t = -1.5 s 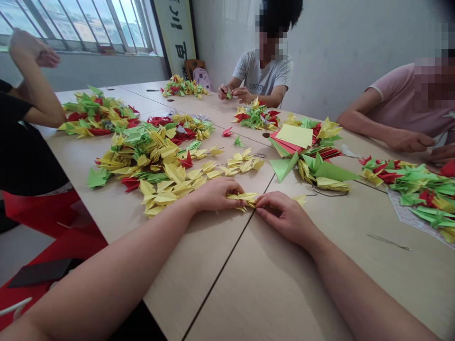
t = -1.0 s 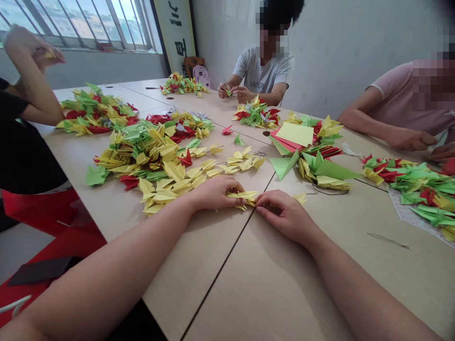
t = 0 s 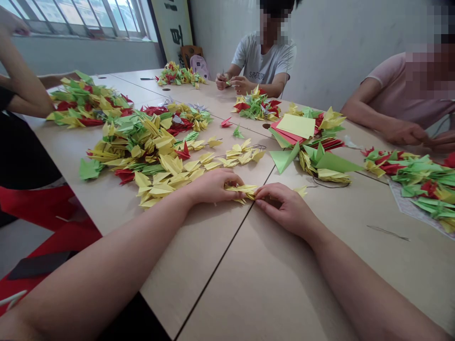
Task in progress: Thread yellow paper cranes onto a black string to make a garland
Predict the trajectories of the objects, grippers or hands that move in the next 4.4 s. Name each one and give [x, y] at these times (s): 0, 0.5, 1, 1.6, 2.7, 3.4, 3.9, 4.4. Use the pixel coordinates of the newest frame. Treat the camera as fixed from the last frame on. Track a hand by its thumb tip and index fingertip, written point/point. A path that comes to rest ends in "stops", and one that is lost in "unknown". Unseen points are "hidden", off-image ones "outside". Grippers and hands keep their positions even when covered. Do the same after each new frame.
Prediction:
right hand: [259, 201]/[255, 201] [259, 201]/[255, 201] [259, 200]/[256, 201] [261, 202]/[261, 194] [268, 200]/[265, 193] [267, 198]/[265, 192] [270, 193]/[271, 189] [268, 194]/[268, 190]

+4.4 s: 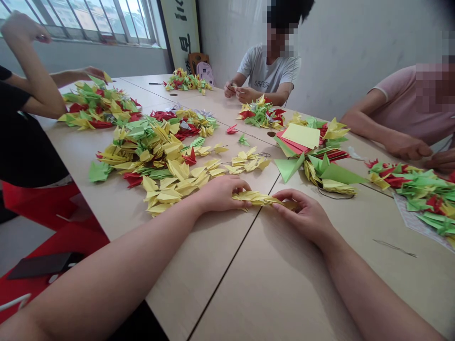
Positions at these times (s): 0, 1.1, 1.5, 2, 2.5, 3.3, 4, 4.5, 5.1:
yellow paper crane garland on black string: [255, 198] [251, 204] [250, 199] [253, 204] [249, 205] [250, 206] [255, 206] stops
left hand: [252, 205]/[250, 194] [244, 207]/[243, 174] [242, 217]/[244, 193] [251, 217]/[248, 200] [250, 218]/[253, 198] [253, 218]/[249, 202] [252, 214]/[249, 201] [256, 216]/[254, 202] [252, 214]/[249, 202]
right hand: [274, 204]/[274, 198] [269, 210]/[265, 202] [269, 211]/[265, 199] [273, 212]/[266, 201] [262, 215]/[257, 204] [263, 216]/[262, 211] [269, 214]/[262, 198] stops

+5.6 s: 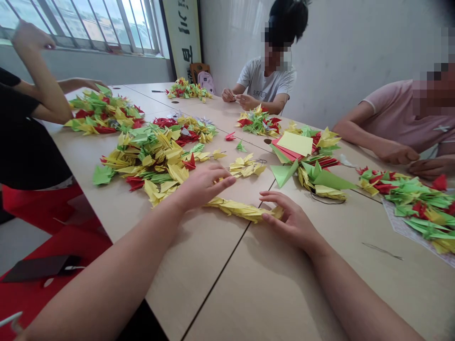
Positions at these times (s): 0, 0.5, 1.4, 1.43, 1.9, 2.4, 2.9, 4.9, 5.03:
yellow paper crane garland on black string: [242, 210] [246, 216] [257, 220] [257, 219] [257, 219] [258, 218] [257, 220] [246, 216] [246, 216]
left hand: [236, 179]/[234, 183] [234, 213]/[229, 198] [261, 229]/[256, 217] [261, 229]/[256, 217] [263, 230]/[259, 217] [262, 229]/[257, 218] [268, 235]/[265, 219] unknown
right hand: [263, 215]/[260, 201] [280, 202]/[269, 200] [287, 234]/[285, 223] [287, 233]/[285, 223] [277, 230]/[279, 225] [283, 226]/[286, 221] [276, 230]/[280, 227] [297, 224]/[293, 212] [294, 229]/[286, 215]

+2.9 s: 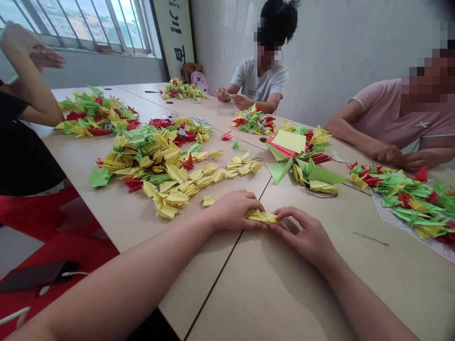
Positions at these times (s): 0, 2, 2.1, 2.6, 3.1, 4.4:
yellow paper crane garland on black string: [256, 216] [245, 212] [245, 212] [245, 213] [244, 213] [222, 203]
right hand: [274, 224]/[278, 221] [294, 217]/[289, 206] [291, 223]/[283, 209] [283, 226]/[283, 228] [293, 215]/[294, 218] [337, 212]/[346, 210]

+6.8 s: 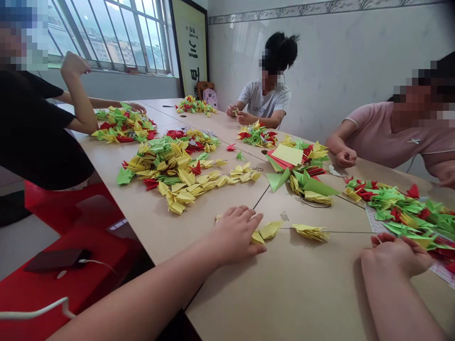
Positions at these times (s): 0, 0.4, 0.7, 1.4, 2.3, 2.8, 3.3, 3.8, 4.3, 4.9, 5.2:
yellow paper crane garland on black string: [269, 231] [268, 228] [249, 224] [246, 227] [237, 225] [262, 240] [249, 237] [254, 234] [255, 231] stops
left hand: [261, 246]/[258, 217] [260, 238]/[254, 212] [308, 249]/[294, 219] [296, 232]/[289, 226] [283, 237]/[274, 229] [240, 252]/[248, 225] [248, 251]/[246, 230] [245, 240]/[238, 230] [243, 239]/[238, 230] [248, 238]/[240, 230] [247, 238]/[241, 230]
right hand: [392, 241]/[408, 242] [390, 236]/[413, 240] [324, 215]/[322, 204] [300, 215]/[310, 232] [312, 223]/[322, 235] [284, 227]/[282, 213] [259, 248]/[249, 229] [276, 240]/[266, 232] [272, 237]/[269, 231] stops

